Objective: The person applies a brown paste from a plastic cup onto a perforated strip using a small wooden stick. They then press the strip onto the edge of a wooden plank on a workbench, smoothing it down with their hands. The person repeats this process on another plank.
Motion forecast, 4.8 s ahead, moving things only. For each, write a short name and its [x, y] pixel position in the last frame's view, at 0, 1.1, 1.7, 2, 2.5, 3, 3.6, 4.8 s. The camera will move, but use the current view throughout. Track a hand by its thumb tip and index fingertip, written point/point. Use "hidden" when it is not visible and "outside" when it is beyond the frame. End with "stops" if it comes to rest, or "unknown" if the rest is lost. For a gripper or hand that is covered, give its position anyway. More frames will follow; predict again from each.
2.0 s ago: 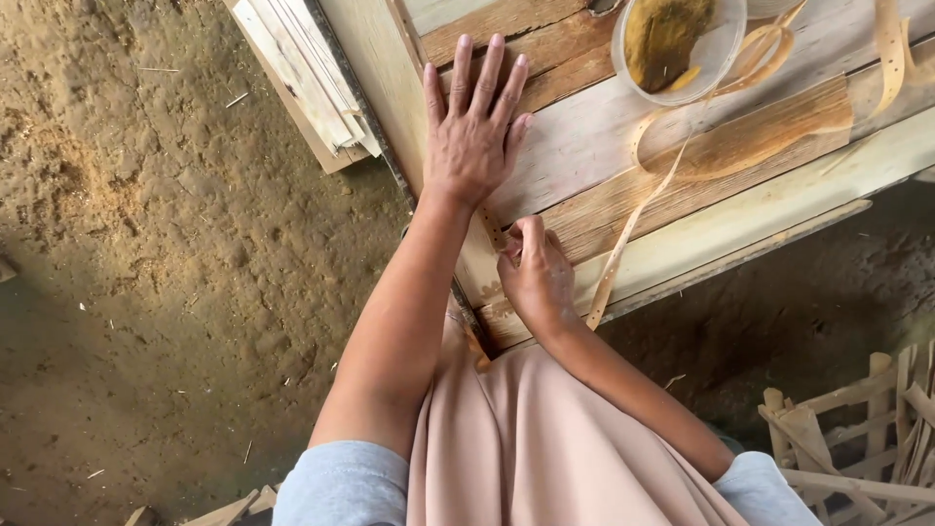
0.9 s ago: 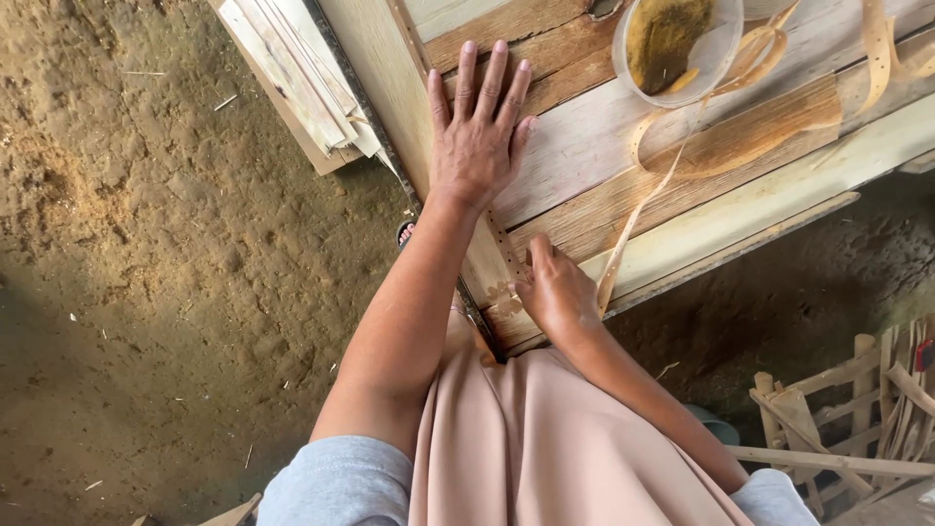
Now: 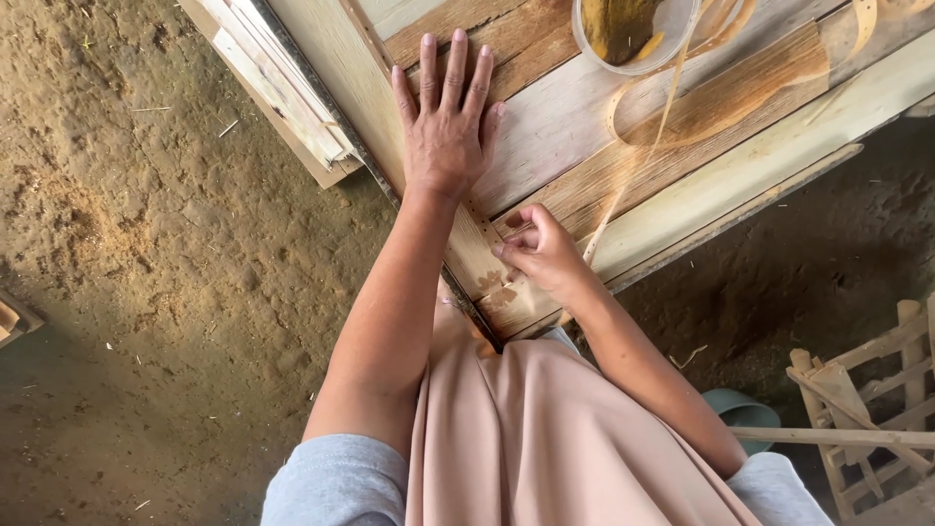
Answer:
long perforated brown paper tape strip: [619, 190] [626, 201] [622, 211] [623, 203] [626, 188] [623, 193] [621, 206] [631, 177]
left hand: [502, 106]/[487, 47] [503, 104]/[487, 46] [501, 104]/[488, 51] [502, 105]/[481, 42] [541, 155]/[531, 102] [556, 193]/[557, 142] [560, 206]/[563, 159] [572, 225]/[567, 179]
right hand: [493, 247]/[509, 227] [518, 298]/[531, 289] [522, 290]/[535, 287] [523, 291]/[536, 284] [524, 285]/[539, 284] [520, 285]/[527, 276] [530, 298]/[544, 284] [542, 303]/[551, 283]

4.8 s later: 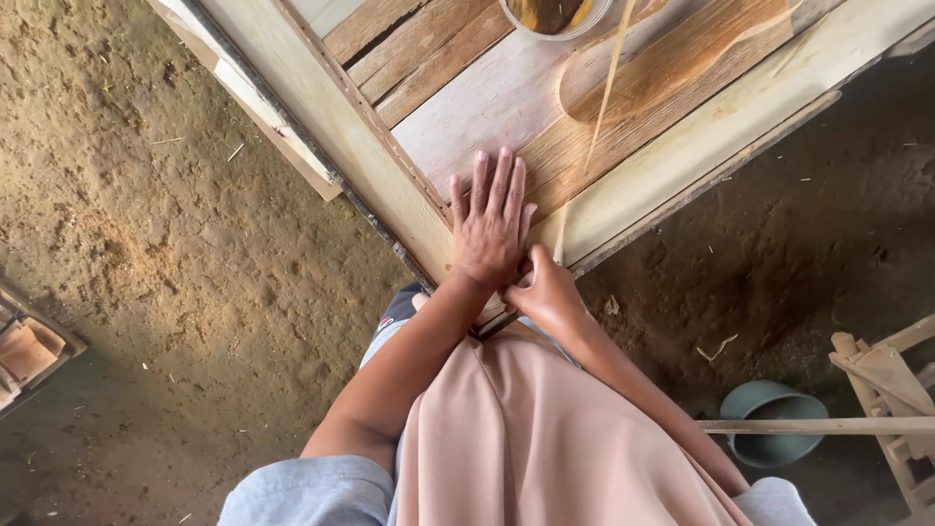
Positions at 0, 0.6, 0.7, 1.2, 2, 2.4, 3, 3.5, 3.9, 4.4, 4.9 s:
long perforated brown paper tape strip: [589, 153] [584, 147] [589, 131] [574, 121] [581, 38] [492, 64] outside outside outside outside outside
left hand: [533, 207]/[522, 161] [536, 208]/[528, 163] [530, 210]/[529, 166] [451, 204]/[432, 158] [435, 119]/[404, 62] [284, 36]/outside outside outside [239, 19]/outside [230, 8]/outside [238, 12]/outside
right hand: [510, 289]/[521, 269] [483, 312]/[485, 300] [518, 261]/[522, 242] [475, 264]/[492, 189] [457, 128]/[451, 100] outside outside outside outside outside outside

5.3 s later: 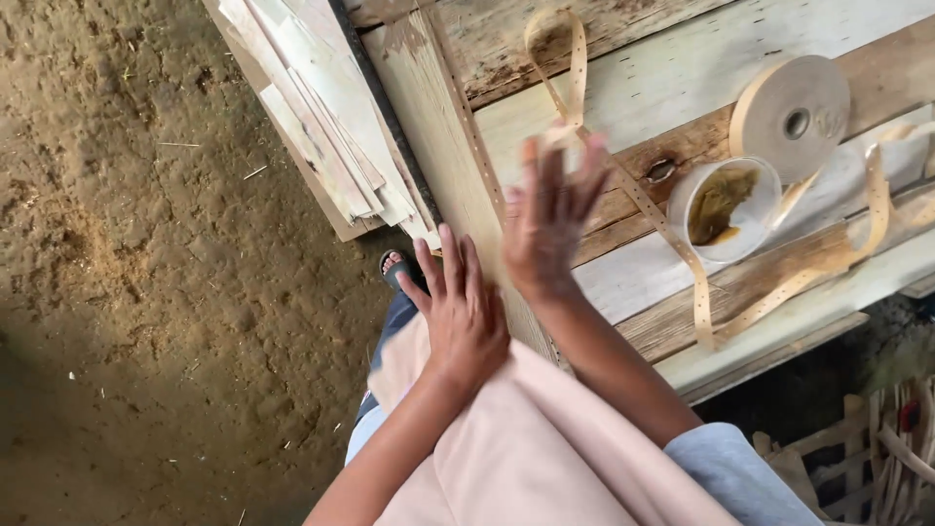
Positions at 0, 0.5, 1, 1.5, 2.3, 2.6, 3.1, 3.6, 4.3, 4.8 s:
long perforated brown paper tape strip: [654, 216] [664, 245] [701, 288] [700, 289] [746, 501] [816, 431] [815, 233] [775, 206] [766, 199] [749, 161]
left hand: [495, 292]/[470, 239] [520, 339]/[490, 268] [548, 406]/[520, 347] [544, 404]/[522, 347] outside/[686, 509] [747, 456]/[733, 418] [774, 303]/[733, 274] [738, 265]/[722, 269] [738, 253]/[725, 252] [734, 250]/[719, 215]
right hand: [511, 187]/[531, 140] [498, 255]/[514, 223] [529, 317]/[541, 283] [543, 352]/[526, 333] outside outside outside [888, 84]/[917, 43] outside [699, 260]/[685, 214]

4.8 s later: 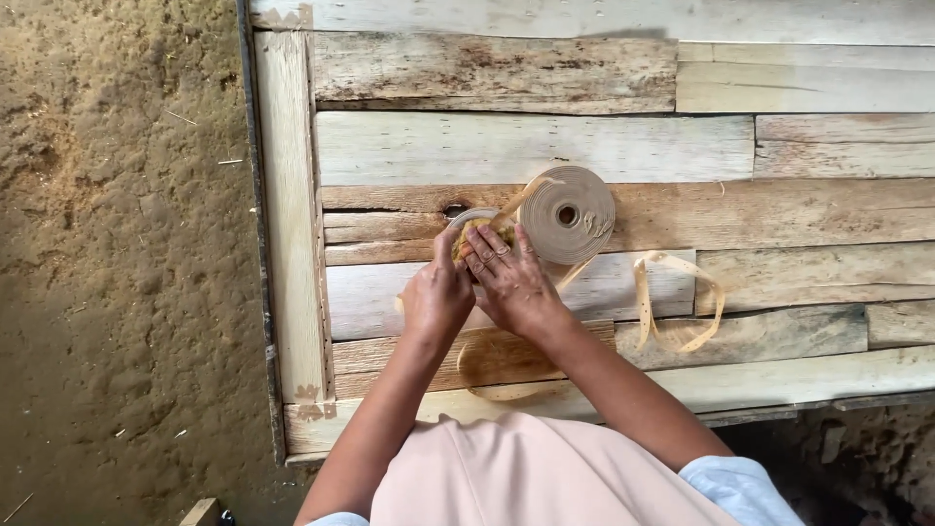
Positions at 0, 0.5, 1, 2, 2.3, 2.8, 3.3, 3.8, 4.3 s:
long perforated brown paper tape strip: [504, 215] [423, 279] [546, 322] [856, 222] [742, 196] [684, 171] [691, 157] [695, 145] [689, 147]
left hand: [459, 269]/[457, 237] [387, 335]/[371, 323] [529, 387]/[551, 402] [920, 169]/[923, 159] [700, 75]/[701, 24] [664, 81]/[677, 38] [664, 82]/[674, 47] [664, 77]/[677, 30] [653, 84]/[682, 20]
right hand: [475, 301]/[463, 249] [454, 301]/[464, 238] [545, 272]/[538, 224] [843, 179]/[846, 163] [774, 88]/[753, 102] [693, 59]/[689, 68] [695, 58]/[691, 65] [714, 44]/[695, 62] [687, 55]/[676, 71]

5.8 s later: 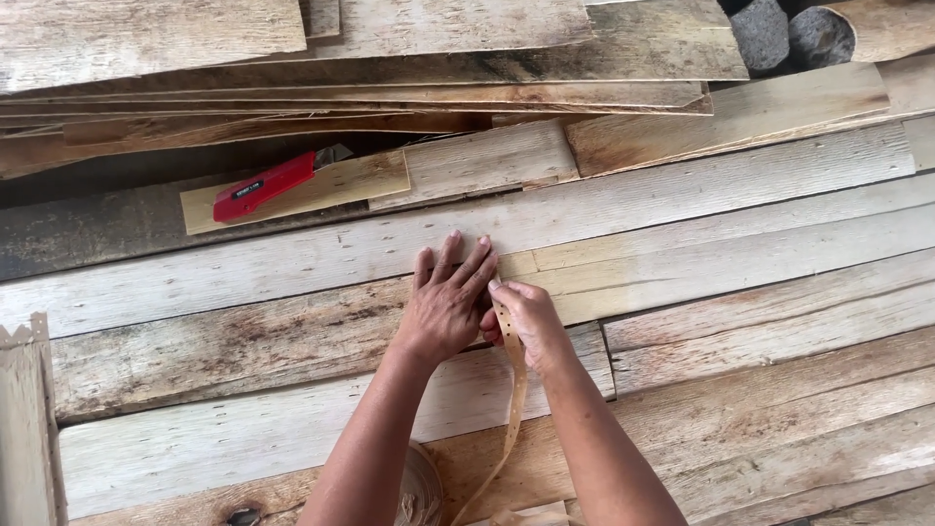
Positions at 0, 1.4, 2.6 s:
long perforated brown paper tape strip: [519, 387] [516, 400] [517, 415]
left hand: [479, 306]/[495, 257] [504, 302]/[496, 254] [514, 359]/[512, 287]
right hand: [497, 281]/[492, 294] [494, 370]/[496, 396] [502, 372]/[500, 389]

